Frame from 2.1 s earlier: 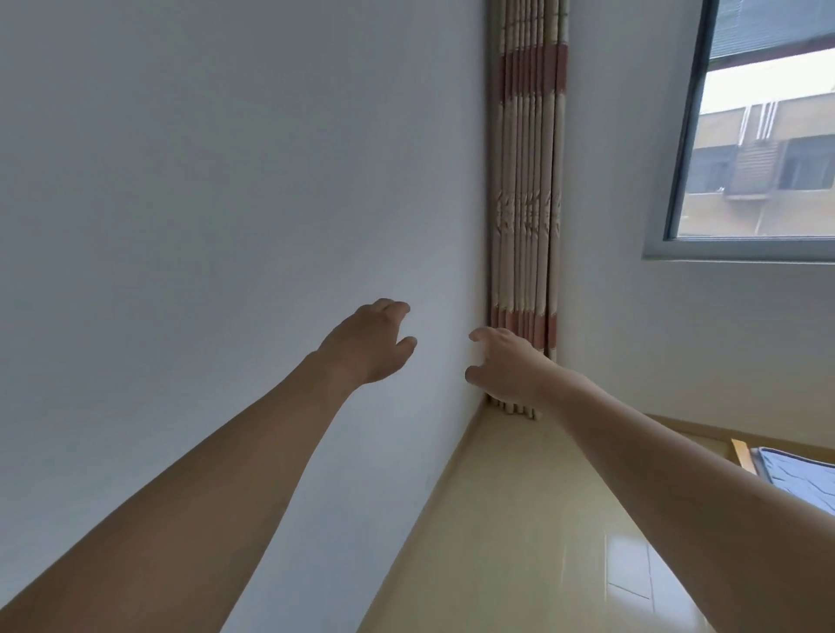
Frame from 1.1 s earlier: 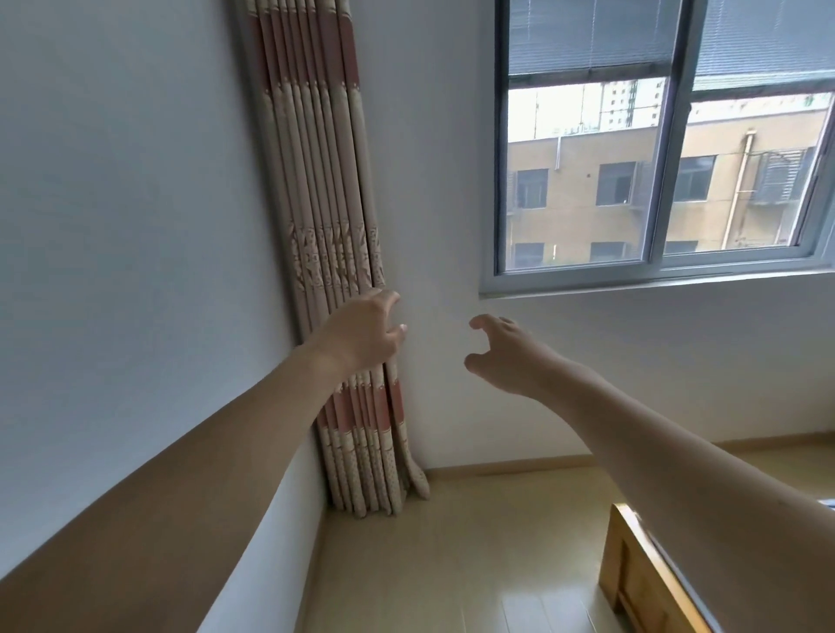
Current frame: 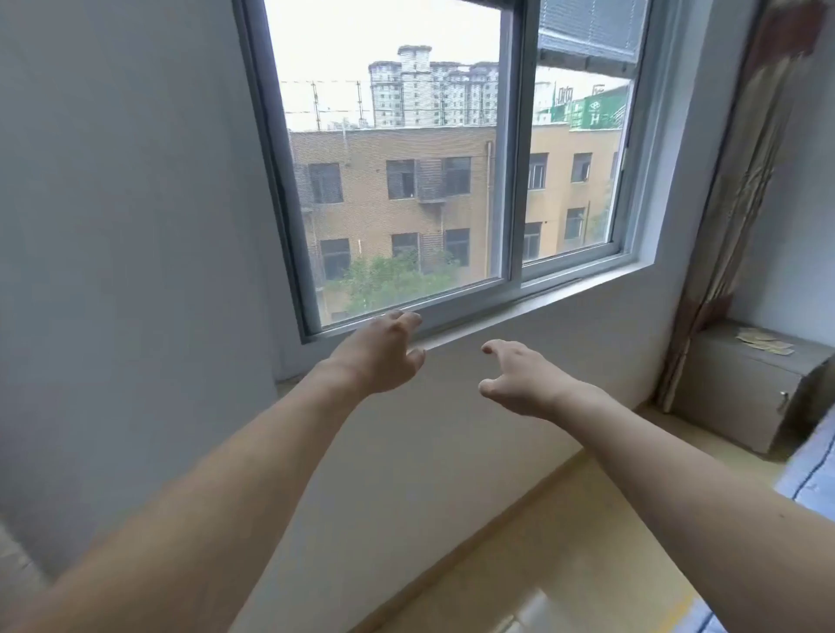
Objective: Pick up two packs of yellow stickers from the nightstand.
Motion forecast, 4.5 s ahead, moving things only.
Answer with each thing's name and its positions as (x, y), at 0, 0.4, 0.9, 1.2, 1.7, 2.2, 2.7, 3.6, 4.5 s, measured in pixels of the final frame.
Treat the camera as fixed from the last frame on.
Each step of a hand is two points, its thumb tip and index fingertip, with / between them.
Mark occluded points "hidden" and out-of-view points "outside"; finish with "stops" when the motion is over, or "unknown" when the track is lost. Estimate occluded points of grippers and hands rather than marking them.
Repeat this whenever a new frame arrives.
left hand: (422, 348)/(417, 315) (479, 273)/(480, 254) (541, 249)/(548, 237) (592, 260)/(599, 252) (673, 245)/(678, 238) (711, 238)/(707, 238) (756, 255)/(753, 256) (745, 320)/(739, 324) (745, 336)/(740, 338)
right hand: (483, 382)/(484, 346) (523, 299)/(527, 280) (571, 272)/(583, 261) (624, 274)/(636, 265) (709, 253)/(722, 246) (747, 244)/(760, 239) (802, 252)/(814, 249) (779, 310)/(780, 313) (775, 334)/(775, 333)

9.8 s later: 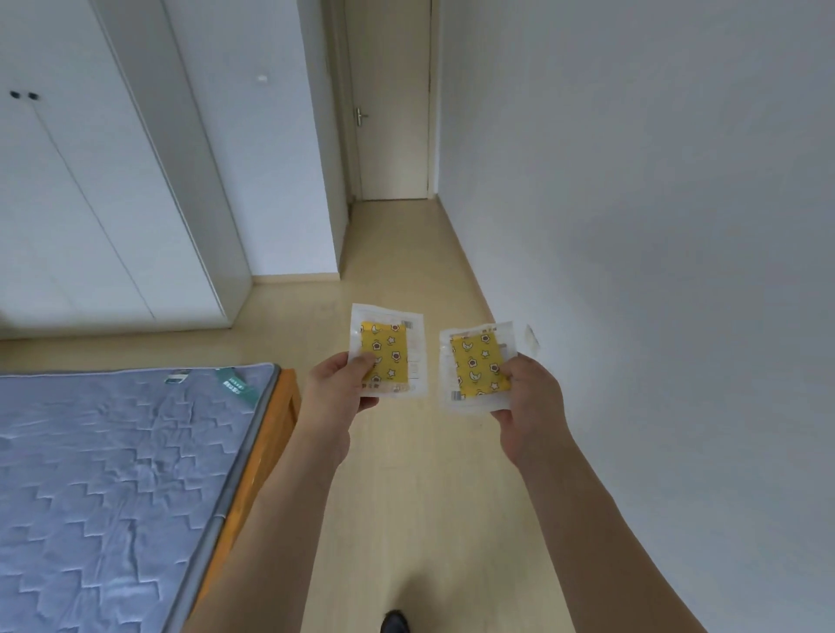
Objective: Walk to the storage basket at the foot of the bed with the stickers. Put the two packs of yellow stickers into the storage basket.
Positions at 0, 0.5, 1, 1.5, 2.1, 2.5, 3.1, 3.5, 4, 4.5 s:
yellow sticker pack: (388, 352) (346, 224) (333, 174) (269, 162) (181, 158) (105, 149) outside outside outside outside
yellow sticker pack: (478, 365) (399, 233) (378, 180) (303, 164) (210, 161) (132, 148) outside outside outside outside
left hand: (371, 355)/(377, 354) (336, 231)/(341, 232) (324, 183)/(328, 183) (262, 170)/(265, 171) (175, 166)/(178, 166) (99, 155)/(100, 155) outside outside outside outside
right hand: (501, 370)/(493, 352) (411, 233)/(406, 225) (388, 180)/(383, 173) (312, 165)/(305, 158) (218, 160)/(211, 159) (141, 149)/(132, 143) (6, 151)/outside outside outside outside

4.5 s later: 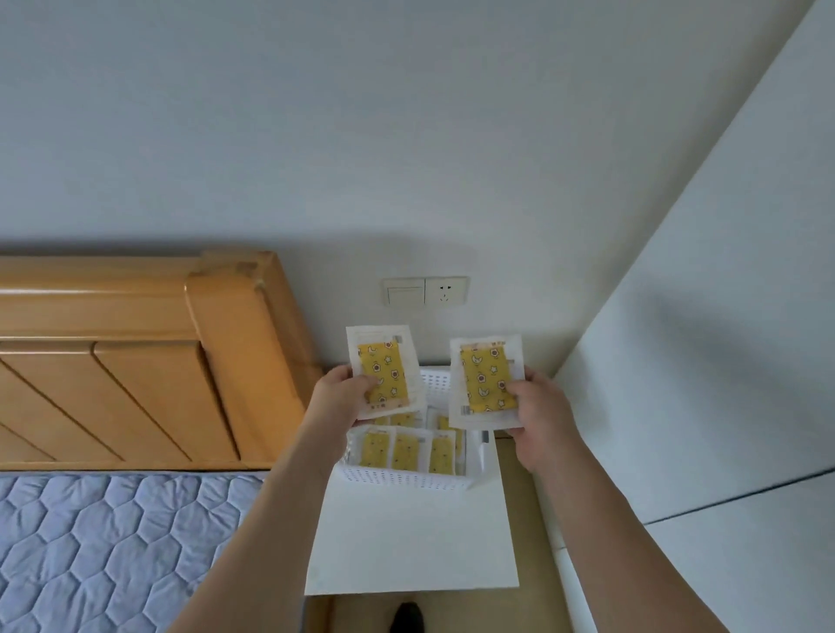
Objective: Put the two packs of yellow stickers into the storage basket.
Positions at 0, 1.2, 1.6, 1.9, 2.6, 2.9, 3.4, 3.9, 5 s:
yellow sticker pack: (384, 372) (406, 447) (408, 446) (408, 446) (408, 446) (408, 446) (408, 446) hidden hidden
yellow sticker pack: (487, 380) (488, 407) (457, 412) (433, 422) (443, 419) (445, 420) (432, 394) hidden hidden
left hand: (373, 380)/(375, 373) (428, 457)/(429, 459) (419, 418)/(423, 420) (409, 427)/(412, 431) (422, 419)/(426, 425) (426, 422)/(428, 430) (385, 392)/(388, 405) (159, 508)/(133, 492) unknown
right hand: (508, 390)/(497, 366) (504, 414)/(495, 392) (475, 417)/(466, 396) (451, 425)/(445, 401) (451, 430)/(460, 399) (451, 434)/(445, 417) (432, 400)/(432, 379) (250, 450)/(242, 423) unknown

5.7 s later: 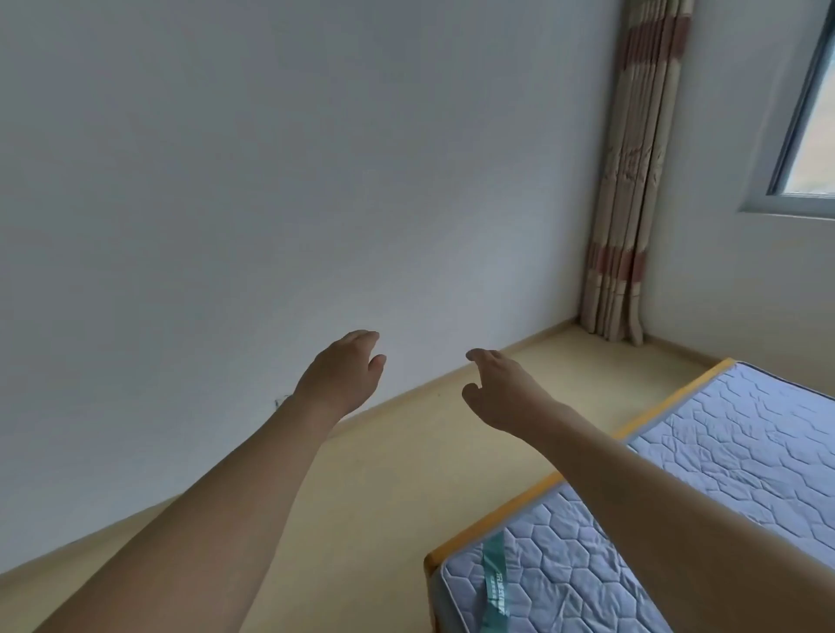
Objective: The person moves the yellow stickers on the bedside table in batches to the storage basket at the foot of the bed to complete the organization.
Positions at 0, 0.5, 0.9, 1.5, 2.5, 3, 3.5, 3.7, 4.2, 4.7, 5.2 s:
left hand: (378, 352)/(373, 332) (344, 263)/(344, 253) (383, 245)/(384, 240) (457, 211)/(458, 208) (621, 187)/(624, 184) (696, 184)/(702, 181) (798, 182)/(809, 179) outside outside outside outside
right hand: (475, 383)/(470, 356) (397, 279)/(400, 265) (413, 257)/(417, 248) (480, 220)/(485, 215) (636, 194)/(645, 189) (710, 197)/(721, 194) (809, 195)/(826, 194) outside outside outside outside

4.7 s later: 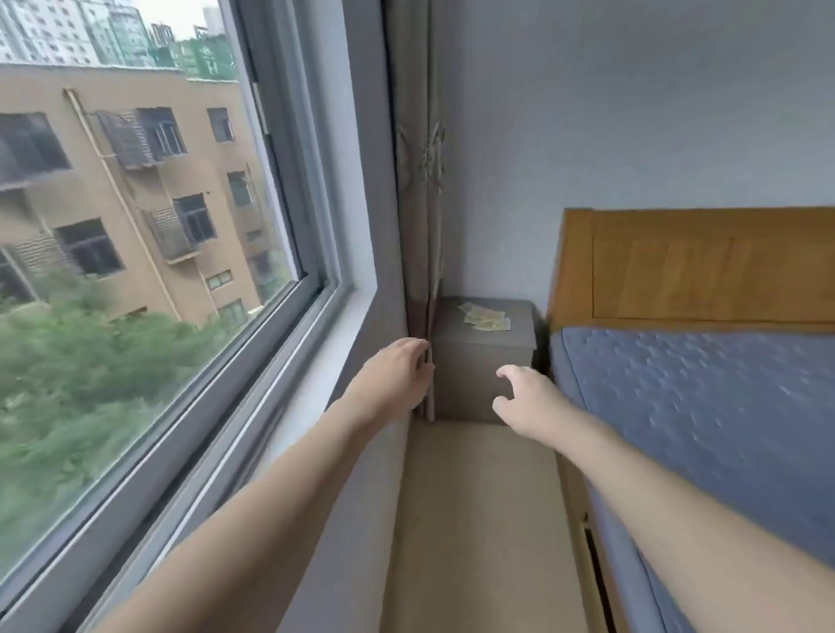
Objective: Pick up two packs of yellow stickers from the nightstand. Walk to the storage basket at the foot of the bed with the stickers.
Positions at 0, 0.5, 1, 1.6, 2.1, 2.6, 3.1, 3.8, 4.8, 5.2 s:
yellow sticker pack: hidden (481, 314) (481, 314) (481, 314) (481, 314) (482, 313) (485, 294) (546, 218) (777, 385) outside
yellow sticker pack: hidden (494, 316) (494, 316) (494, 316) (494, 316) (494, 319) (501, 296) (570, 223) (728, 440) outside
left hand: (424, 365)/(418, 364) (462, 255)/(457, 258) (460, 244)/(456, 244) (476, 259)/(469, 261) (484, 306)/(470, 307) (485, 311)/(473, 310) (482, 290)/(482, 293) (544, 214)/(546, 215) (768, 370)/(774, 372) outside
right hand: (501, 394)/(497, 368) (517, 267)/(518, 258) (501, 244)/(505, 239) (513, 255)/(517, 256) (501, 304)/(503, 306) (495, 318)/(505, 319) (505, 295)/(505, 296) (575, 225)/(575, 224) (732, 449)/(742, 442) outside

